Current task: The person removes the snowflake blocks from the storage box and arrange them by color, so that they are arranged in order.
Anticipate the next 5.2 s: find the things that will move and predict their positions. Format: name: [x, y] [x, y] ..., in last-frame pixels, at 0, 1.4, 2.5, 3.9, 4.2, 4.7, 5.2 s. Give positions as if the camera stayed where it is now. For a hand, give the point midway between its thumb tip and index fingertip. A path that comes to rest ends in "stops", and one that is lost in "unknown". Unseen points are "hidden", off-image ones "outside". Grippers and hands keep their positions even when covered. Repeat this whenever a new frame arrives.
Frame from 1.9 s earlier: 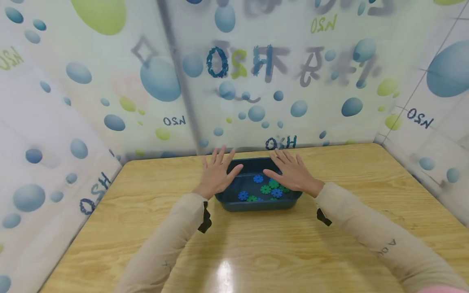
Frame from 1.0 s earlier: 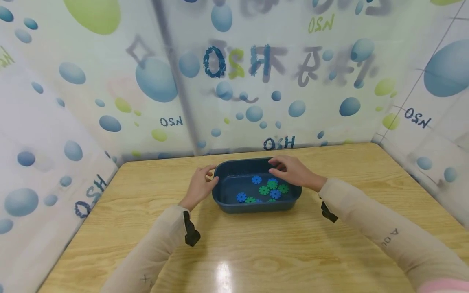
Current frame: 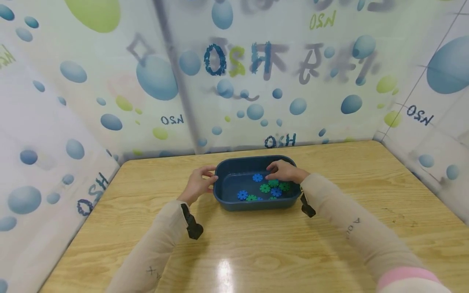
green snowflake block: [273, 182] [267, 183] [261, 187] [226, 229] [224, 229] stops
right hand: [262, 174] [265, 182] [259, 183] [223, 226] [221, 226] [221, 227] [232, 224]

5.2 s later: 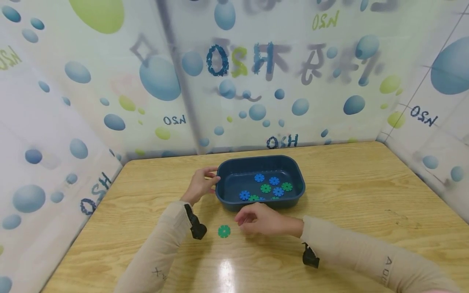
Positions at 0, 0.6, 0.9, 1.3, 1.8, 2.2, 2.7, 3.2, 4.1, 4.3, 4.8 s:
green snowflake block: [265, 188] [265, 188] [265, 188] [265, 188] [265, 188] [263, 188] [264, 188] [264, 187] [257, 190] [252, 202] [244, 226]
right hand: [234, 224] [258, 184] [264, 175] [264, 173] [258, 183] [260, 188] [261, 188] [263, 185] [254, 187] [249, 199] [240, 223]

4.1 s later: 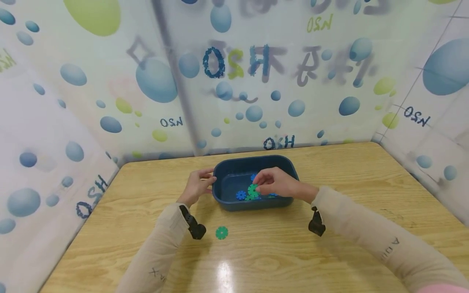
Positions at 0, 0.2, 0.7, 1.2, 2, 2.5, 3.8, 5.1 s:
green snowflake block: [254, 190] [249, 202] [241, 227] [237, 232] stops
green snowflake block: [250, 198] [250, 198] [250, 198] [250, 198] [250, 198] [250, 198] [247, 194] [251, 184]
right hand: [252, 188] [247, 200] [238, 224] [233, 229] [233, 228] [248, 196] [244, 193] [247, 180]

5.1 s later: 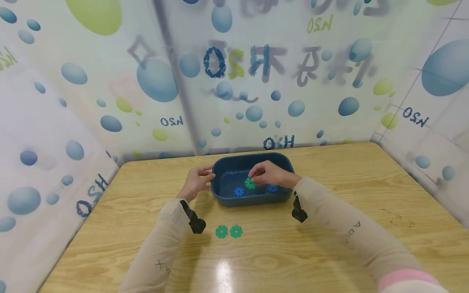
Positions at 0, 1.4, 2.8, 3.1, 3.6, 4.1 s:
green snowflake block: [251, 183] [253, 229] stops
right hand: [247, 179] [249, 225] [261, 188] [264, 172] [263, 172] [263, 177]

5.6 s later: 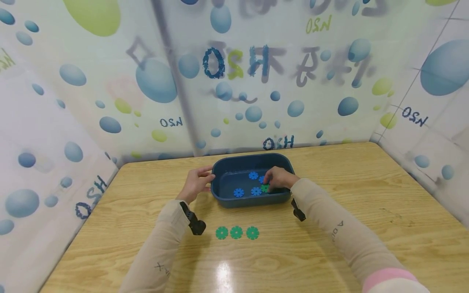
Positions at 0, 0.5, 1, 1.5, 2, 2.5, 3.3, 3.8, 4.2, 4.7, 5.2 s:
green snowflake block: [265, 189] [263, 189] [263, 185] [260, 179] [267, 203] [269, 226] [268, 231] stops
right hand: [263, 188] [260, 188] [261, 184] [257, 177] [262, 200] [264, 223] [263, 227] [263, 227] [264, 214] [255, 183] [256, 189]

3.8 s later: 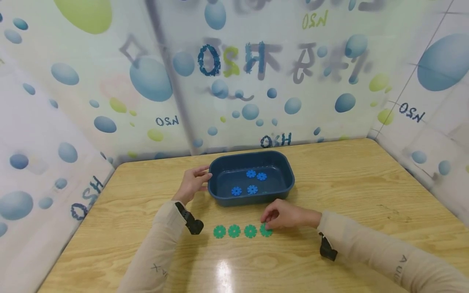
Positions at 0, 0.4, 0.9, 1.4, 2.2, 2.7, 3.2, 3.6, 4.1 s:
green snowflake block: hidden hidden hidden hidden [261, 192] [259, 189] [260, 190] [259, 190] [257, 183]
right hand: [261, 226] [261, 213] [252, 182] [253, 187] [259, 192] [257, 188] [257, 190] [257, 188] [255, 180]

